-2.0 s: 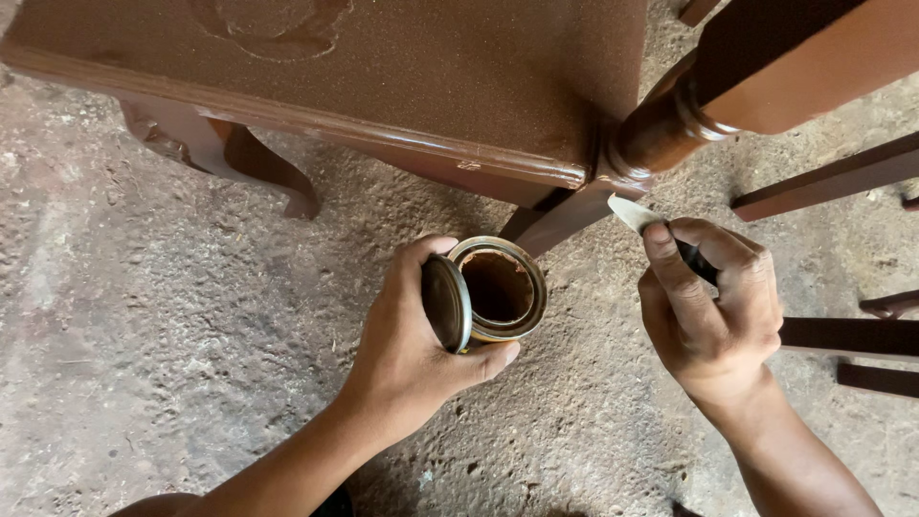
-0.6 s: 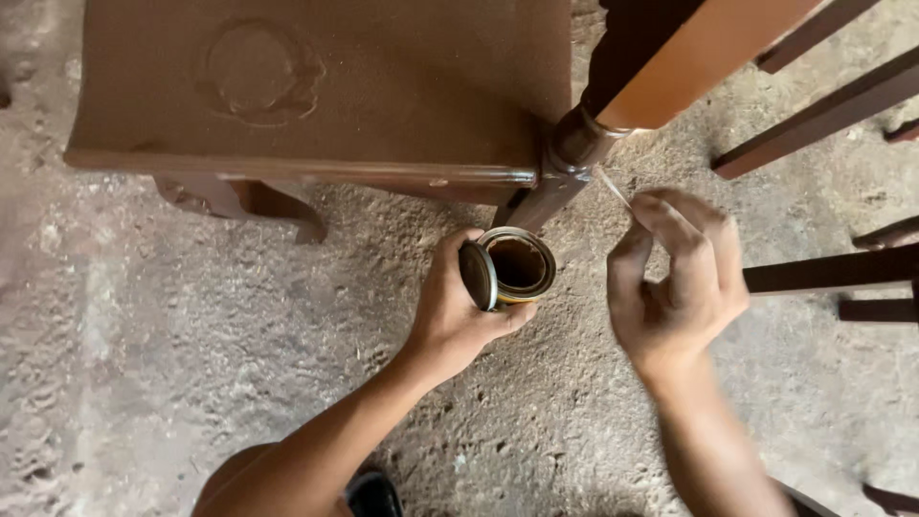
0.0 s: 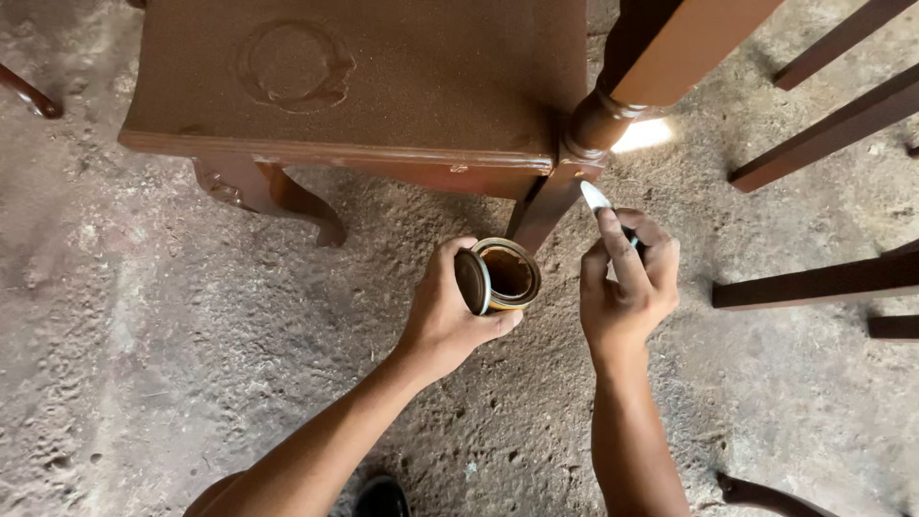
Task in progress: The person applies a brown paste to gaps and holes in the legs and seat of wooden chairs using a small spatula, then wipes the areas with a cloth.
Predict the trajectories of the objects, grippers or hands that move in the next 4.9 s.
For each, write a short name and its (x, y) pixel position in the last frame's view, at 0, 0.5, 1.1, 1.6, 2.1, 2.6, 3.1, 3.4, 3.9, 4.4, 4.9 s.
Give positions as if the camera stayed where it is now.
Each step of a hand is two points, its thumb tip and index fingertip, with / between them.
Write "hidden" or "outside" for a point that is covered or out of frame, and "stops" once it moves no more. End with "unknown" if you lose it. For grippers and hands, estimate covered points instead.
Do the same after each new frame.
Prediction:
small tin of brown paste with its lid: (501, 277) (509, 279) (539, 275) (540, 276) (537, 279) (535, 279) (534, 282) (535, 277) (535, 280) stops
small metal spatula with a black grip: (619, 224) (629, 213) (642, 215) (638, 205) (641, 208) (649, 205) (647, 207) (651, 208) (651, 214) (643, 218) (636, 216)
left hand: (517, 315)/(467, 237) (527, 322)/(477, 243) (557, 313)/(509, 238) (555, 319)/(506, 241) (552, 322)/(506, 243) stops
right hand: (607, 239)/(604, 213) (618, 231)/(609, 199) (630, 231)/(618, 196) (620, 224)/(609, 188) (623, 225)/(612, 192) (630, 226)/(619, 192) (629, 226)/(618, 194) (631, 227)/(621, 194) (627, 232)/(617, 198) (616, 229)/(606, 200) (617, 237)/(609, 203)

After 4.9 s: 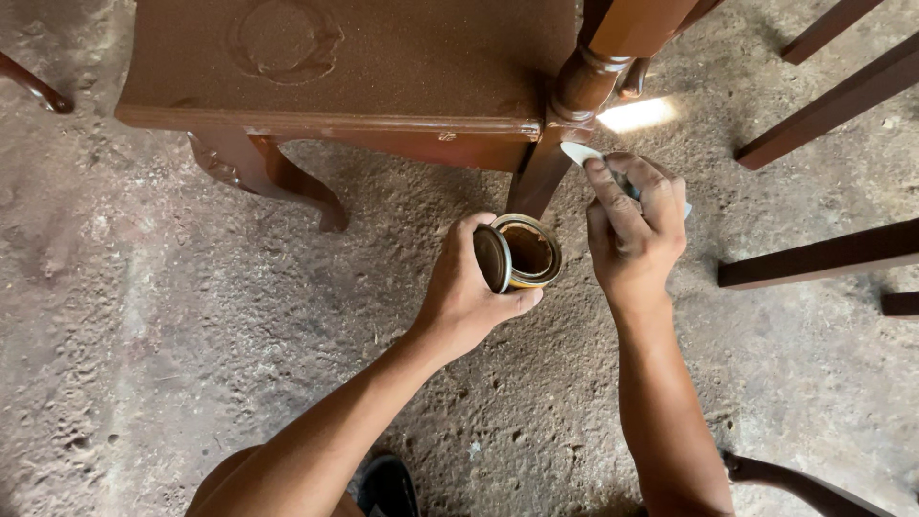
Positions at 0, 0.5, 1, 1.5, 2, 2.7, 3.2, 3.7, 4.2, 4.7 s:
small tin of brown paste with its lid: (521, 254) (520, 252) (520, 252) (515, 251) (510, 261) (517, 266) (518, 267) (516, 253) (498, 239) (491, 244)
small metal spatula with a black grip: (622, 177) (626, 176) (626, 183) (625, 173) (598, 243) (565, 287) (542, 275) (574, 277) (616, 210) (618, 178)
left hand: (537, 294)/(487, 215) (535, 298)/(486, 218) (536, 296)/(482, 215) (533, 294)/(480, 214) (516, 306)/(484, 220) (520, 308)/(503, 240) (513, 305)/(516, 240) (524, 298)/(495, 213) (517, 278)/(460, 204) (509, 285)/(456, 209)
right hand: (605, 200)/(592, 164) (606, 195)/(593, 158) (600, 195)/(586, 167) (610, 193)/(590, 157) (616, 251)/(605, 221) (564, 310)/(562, 282) (543, 292)/(538, 259) (600, 291)/(595, 269) (623, 224)/(614, 199) (589, 186)/(578, 166)

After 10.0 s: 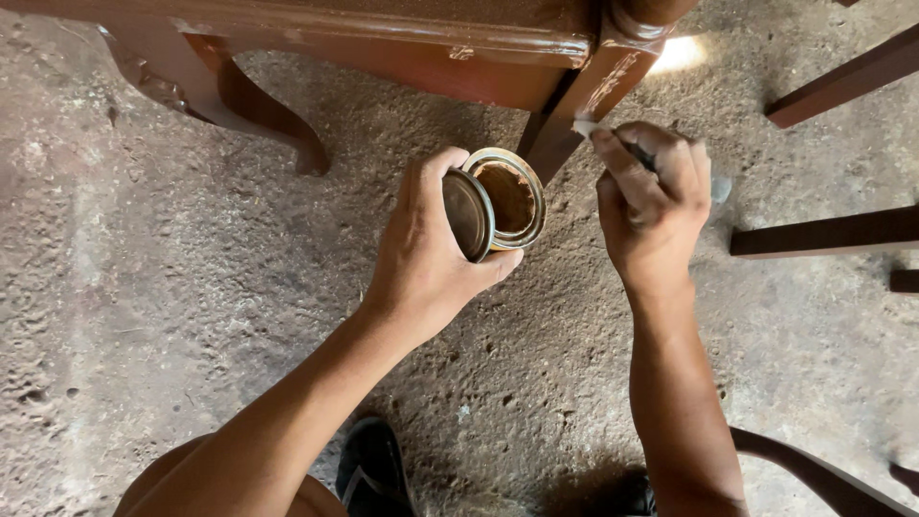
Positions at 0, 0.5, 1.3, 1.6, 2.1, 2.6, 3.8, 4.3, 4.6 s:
small metal spatula with a black grip: (645, 157) (647, 148) (647, 162) (642, 163) (643, 165) (638, 168) (640, 178) (621, 177) (637, 177)
right hand: (622, 165)/(600, 138) (617, 154)/(602, 129) (620, 166)/(598, 143) (619, 158)/(596, 134) (622, 169)/(600, 136) (610, 172)/(593, 140) (618, 177)/(603, 147) (592, 174)/(580, 155) (615, 181)/(596, 154)

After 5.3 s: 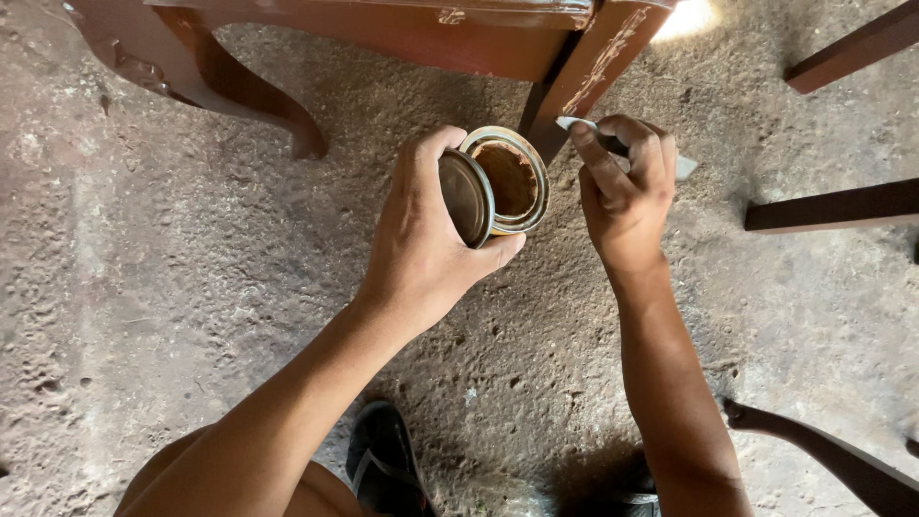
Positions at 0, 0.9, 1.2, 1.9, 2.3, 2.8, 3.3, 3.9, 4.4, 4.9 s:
small tin of brown paste with its lid: (500, 182) (502, 184) (499, 183) (505, 187) (486, 188) (447, 205) (452, 208) (476, 164) stops
small metal spatula with a black grip: (622, 145) (642, 134) (637, 142) (571, 186) (638, 187) (558, 166) (622, 156) outside (595, 40) outside
left hand: (518, 238)/(460, 131) (521, 238)/(463, 131) (518, 236)/(459, 131) (512, 228)/(480, 142) (496, 230)/(474, 153) (472, 232)/(447, 149) (470, 235)/(425, 158) (513, 204)/(442, 109) (487, 194)/(434, 106) (489, 203)/(445, 113)
right hand: (595, 143)/(574, 127) (624, 139)/(596, 110) (616, 145)/(587, 119) (570, 189)/(574, 166) (625, 216)/(645, 173) (542, 189)/(573, 141) (615, 181)/(630, 148) (583, 122)/(556, 51) (550, 54)/outside outside

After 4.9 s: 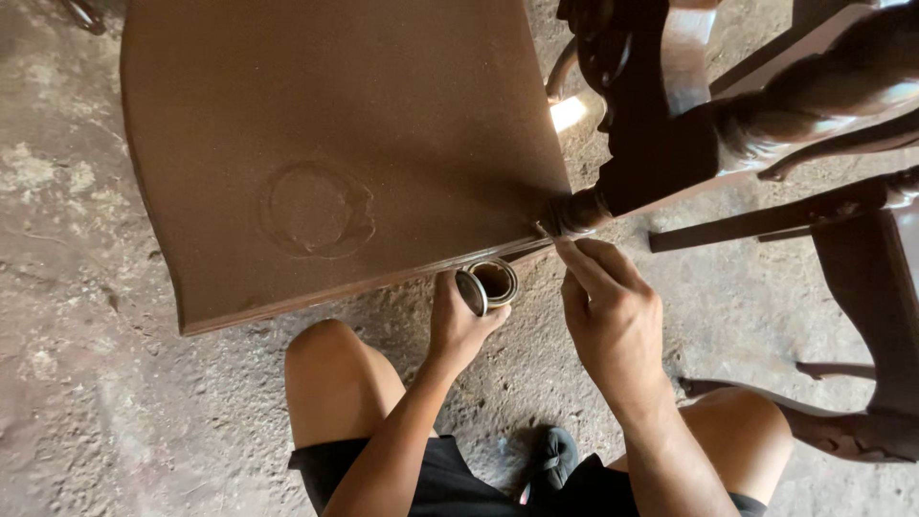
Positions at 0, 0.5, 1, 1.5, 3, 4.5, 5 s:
small metal spatula with a black grip: (566, 253) (573, 253) (568, 250) (571, 252) (563, 277) (581, 264) (586, 268)
left hand: (509, 310)/(464, 259) (507, 304)/(456, 252) (508, 304)/(459, 255) (505, 302)/(456, 257) (508, 310)/(465, 265) (503, 307)/(447, 259) (502, 306)/(444, 260)
right hand: (574, 269)/(563, 240) (581, 277)/(568, 245) (575, 266)/(557, 246) (576, 263)/(563, 235) (536, 275)/(548, 264) (558, 266)/(561, 252) (565, 267)/(560, 254)

